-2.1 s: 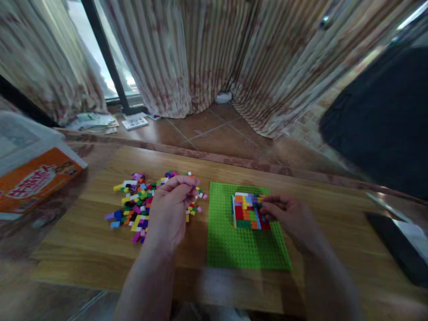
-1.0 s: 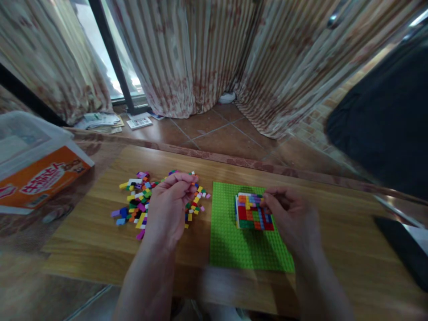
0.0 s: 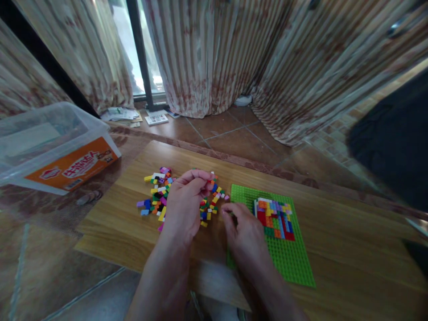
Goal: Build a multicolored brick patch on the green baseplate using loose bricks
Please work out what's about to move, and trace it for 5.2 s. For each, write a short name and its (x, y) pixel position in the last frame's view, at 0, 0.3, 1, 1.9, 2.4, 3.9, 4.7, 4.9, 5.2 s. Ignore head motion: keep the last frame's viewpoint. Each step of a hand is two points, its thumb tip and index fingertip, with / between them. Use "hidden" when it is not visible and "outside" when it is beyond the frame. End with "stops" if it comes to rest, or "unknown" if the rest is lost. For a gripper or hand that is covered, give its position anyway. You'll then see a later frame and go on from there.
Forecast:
small pink brick: (227, 198) (227, 198) (227, 198) (227, 198) (227, 198) hidden (287, 212) stops
left hand: (212, 180)/(210, 179) (216, 180)/(213, 180) (223, 182)/(220, 181) (223, 182)/(221, 182) (226, 183)/(223, 183) (217, 182)/(214, 180) (252, 195)/(249, 193) (252, 196)/(249, 194) (256, 198)/(250, 197)
right hand: (226, 211)/(219, 212) (274, 210)/(265, 206) (289, 215)/(285, 215) (287, 212)/(288, 211) (284, 211)/(288, 209) (259, 204)/(254, 204) (292, 214)/(286, 213) (290, 211)/(287, 213) (292, 211)/(287, 205)

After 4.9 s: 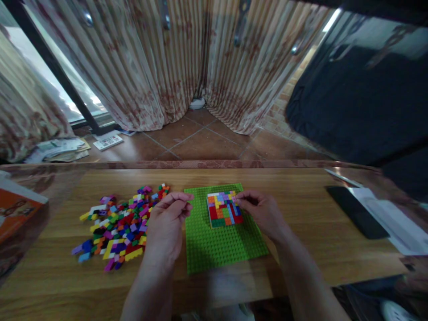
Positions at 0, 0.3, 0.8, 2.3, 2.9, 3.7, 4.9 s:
dark blue brick: hidden hidden hidden hidden (183, 196) (197, 203) hidden
small red brick: hidden hidden hidden hidden (192, 202) (201, 205) (191, 205)
left hand: (191, 200)/(188, 200) (194, 202)/(190, 202) (195, 204)/(191, 203) (162, 201)/(165, 202) (188, 201)/(187, 193) (201, 203)/(196, 204) (189, 205)/(188, 202)
right hand: (235, 200)/(235, 202) (235, 199)/(235, 195) (234, 199)/(231, 193) (228, 230)/(224, 201) stops

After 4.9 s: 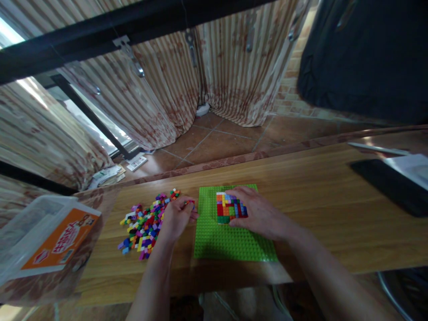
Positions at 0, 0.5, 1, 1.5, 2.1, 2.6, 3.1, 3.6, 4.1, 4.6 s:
dark blue brick: hidden hidden (208, 200) (218, 203) (220, 204) (221, 203) (220, 202) (221, 203) hidden hidden
left hand: (196, 203)/(196, 202) (191, 201)/(190, 196) (209, 202)/(209, 198) (217, 207)/(217, 207) (222, 211)/(218, 214) (223, 208)/(220, 214) (222, 210)/(221, 209) (218, 199)/(221, 208) stops

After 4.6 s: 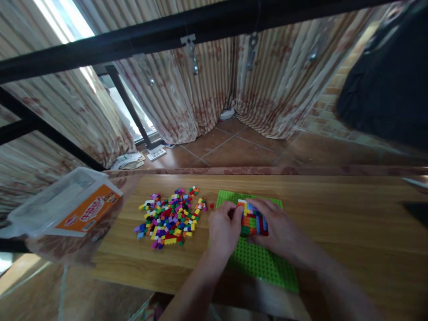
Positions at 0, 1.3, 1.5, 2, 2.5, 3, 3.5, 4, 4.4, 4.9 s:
small red brick: (212, 206) (212, 206) (212, 206) (212, 206) (212, 206) (212, 206) hidden hidden hidden (226, 211)
left hand: (240, 208)/(241, 216) (223, 210)/(227, 210) (231, 211)/(237, 211) (233, 210)/(240, 209) (230, 203)/(235, 204) (235, 203)/(237, 204) (236, 203)/(238, 204) (202, 205)/(202, 199) (200, 205)/(203, 210) (227, 212)/(230, 213)

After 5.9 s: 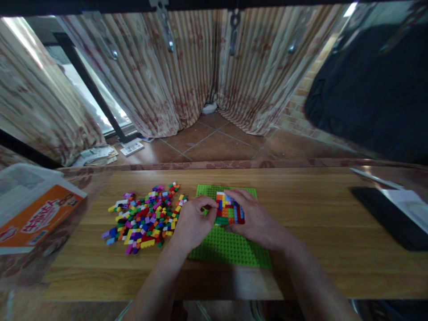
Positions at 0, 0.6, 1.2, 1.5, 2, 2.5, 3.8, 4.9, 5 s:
left hand: (214, 208)/(221, 211) (216, 206)/(221, 207) (213, 207)/(218, 208) (213, 206)/(219, 208) (215, 201)/(216, 212) (215, 200)/(215, 211) (218, 199)/(218, 206) (178, 203)/(185, 197) (178, 202)/(185, 198)

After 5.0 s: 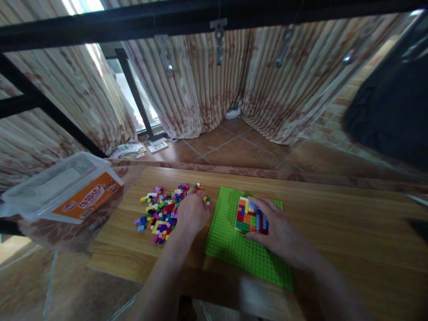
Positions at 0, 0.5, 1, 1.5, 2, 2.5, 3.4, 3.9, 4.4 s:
small yellow brick: hidden hidden (231, 205) (240, 206) (248, 210) (256, 215) hidden hidden hidden
left hand: (201, 202)/(207, 199) (201, 200)/(204, 201) (232, 206)/(234, 207) (239, 209)/(243, 205) (247, 212)/(251, 211) (233, 205)/(236, 202) (250, 208)/(245, 204) (248, 207)/(243, 204) (247, 206)/(242, 202)
right hand: (249, 232)/(247, 200) (249, 232)/(247, 199) (248, 234)/(247, 198) (246, 233)/(247, 198) (251, 215)/(248, 211) (261, 217)/(259, 217) (255, 212)/(256, 212) (254, 209)/(256, 211) (255, 208)/(255, 210)

